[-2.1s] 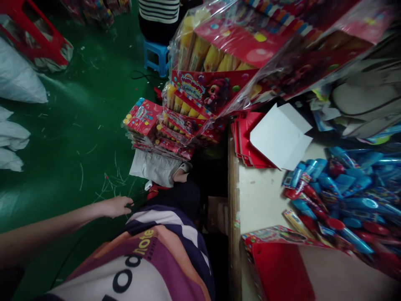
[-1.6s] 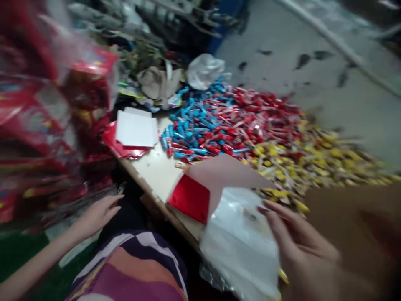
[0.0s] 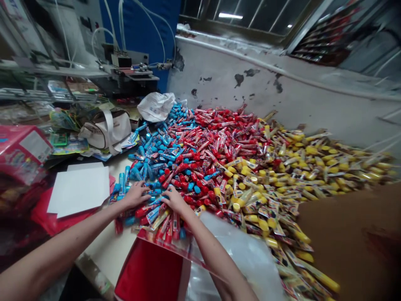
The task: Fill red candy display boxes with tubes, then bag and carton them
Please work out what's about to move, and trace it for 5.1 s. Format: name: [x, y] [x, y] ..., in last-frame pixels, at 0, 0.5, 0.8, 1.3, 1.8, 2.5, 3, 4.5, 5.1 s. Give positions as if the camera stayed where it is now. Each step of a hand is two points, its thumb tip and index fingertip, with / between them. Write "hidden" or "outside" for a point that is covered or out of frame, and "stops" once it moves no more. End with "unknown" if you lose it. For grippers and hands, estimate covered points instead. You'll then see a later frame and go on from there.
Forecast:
red display box with open lid: [157, 268] [157, 268] [157, 268] [157, 268] [157, 268] [156, 263] [158, 258] [152, 271] [153, 265]
blue candy tube: hidden [200, 199] outside [147, 237] [144, 238] [141, 241] stops
blue candy tube: hidden [109, 201] [92, 254] [88, 265] [104, 259] [160, 267] hidden [150, 251] [150, 251]
blue candy tube: hidden hidden hidden hidden hidden hidden hidden [128, 297] [132, 259]
left hand: [149, 195]/[150, 190] [109, 207]/[112, 200] [90, 261]/[95, 242] [84, 271]/[93, 256] [96, 253]/[109, 246] [130, 257]/[133, 238] [126, 248]/[131, 233] [116, 285]/[126, 272] [124, 276]/[130, 253]
right hand: [163, 198]/[161, 196] [200, 204]/[200, 200] outside [147, 244]/[146, 234] [139, 250]/[139, 234] [160, 268]/[163, 259] [148, 247]/[145, 243] outside/[130, 291] [132, 264]/[132, 263]

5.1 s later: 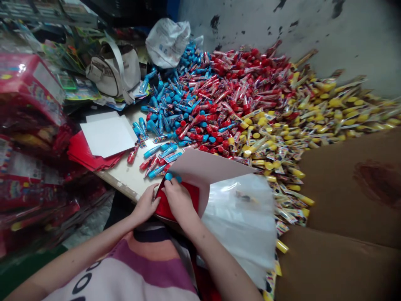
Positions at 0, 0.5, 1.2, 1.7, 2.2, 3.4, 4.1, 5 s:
blue candy tube: hidden [152, 149] [160, 202] [185, 195] [175, 190] [181, 190] stops
blue candy tube: hidden [157, 171] [157, 171] [157, 171] [156, 172] [158, 202] [164, 191] [167, 194]
left hand: [159, 197]/[160, 185] [152, 154]/[152, 150] [163, 210]/[160, 209] [155, 165]/[153, 160] [154, 165]/[151, 157] [158, 206]/[158, 198] [159, 198]/[163, 197] [156, 196]/[167, 193]
right hand: [167, 187]/[166, 188] [162, 187]/[163, 183] [155, 220]/[157, 206] [187, 199]/[186, 189] [178, 193]/[174, 187] [193, 200]/[194, 188] [186, 212]/[181, 204] [184, 213]/[180, 202]

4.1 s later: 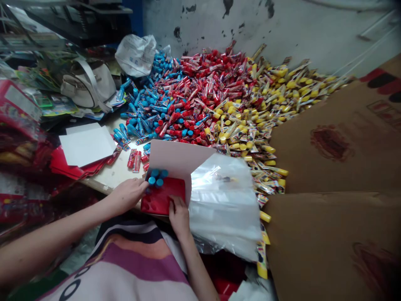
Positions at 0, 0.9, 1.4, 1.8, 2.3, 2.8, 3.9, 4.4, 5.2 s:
red display box with open lid: [168, 182] [166, 189] [168, 191] [167, 191] [165, 180] [165, 180] [165, 180] [167, 181] [163, 177]
blue candy tube: hidden hidden [121, 124] [131, 131] [128, 144] [159, 214] [158, 190] [152, 178] [152, 178]
left hand: [143, 192]/[147, 191] [142, 192]/[153, 188] [132, 136]/[130, 130] [136, 138]/[134, 133] [130, 156]/[133, 144] [148, 224]/[161, 225] [150, 200]/[152, 196] [148, 196]/[150, 198] [146, 184]/[151, 183]
right hand: [173, 202]/[168, 196] [172, 204]/[167, 195] [172, 202]/[169, 195] [171, 202]/[168, 195] [174, 196]/[173, 189] [164, 210]/[164, 205] [157, 195]/[153, 188] [184, 198]/[182, 187] [176, 201]/[171, 186]

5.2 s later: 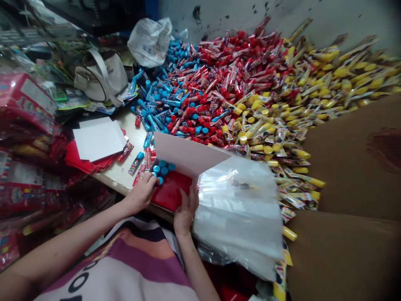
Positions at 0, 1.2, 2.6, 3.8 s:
blue candy tube: [136, 163] [138, 157] [170, 198] [158, 188]
left hand: [154, 185]/[159, 183] [140, 161]/[138, 158] [134, 187]/[137, 182] [138, 182]/[133, 178]
right hand: [185, 204]/[180, 189] [186, 208]/[180, 195] [172, 201]/[173, 195] [156, 193]/[158, 184]

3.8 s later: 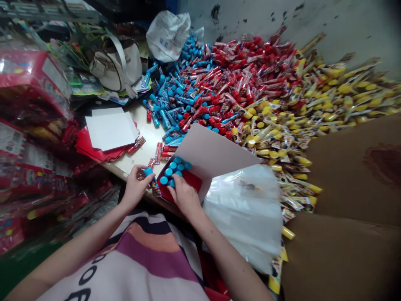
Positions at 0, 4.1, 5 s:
red display box with open lid: [183, 174] [184, 184] [187, 181]
blue candy tube: [147, 173] [160, 186] [160, 186]
right hand: [169, 187]/[171, 178] [203, 195]/[200, 190] [223, 186]/[218, 184]

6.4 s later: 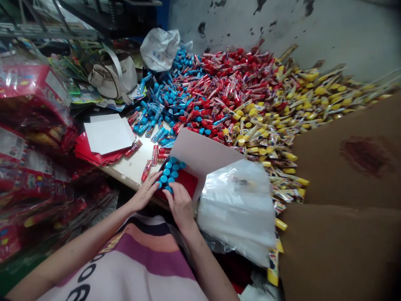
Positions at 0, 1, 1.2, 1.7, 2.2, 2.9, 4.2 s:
red candy tube: [133, 149] [130, 146] [133, 149] [137, 165] [171, 181] [185, 173] hidden
red candy tube: [146, 171] [146, 171] [146, 171] [142, 167] [147, 179] [120, 147] [214, 184]
white cardboard sheets: [110, 134] [110, 134] [110, 134] [123, 136] [124, 131] [117, 133] [116, 135]
left hand: [159, 183]/[163, 172] [148, 155]/[143, 145] [151, 156]/[145, 153] [146, 166]/[145, 166] [152, 160]/[152, 168] [128, 152]/[125, 154] [182, 174]/[187, 165]
right hand: [164, 190]/[165, 184] [169, 196]/[169, 183] [187, 200]/[189, 189] [163, 197]/[159, 184] [179, 192]/[179, 181] [185, 169]/[186, 168] [218, 183]/[221, 181]

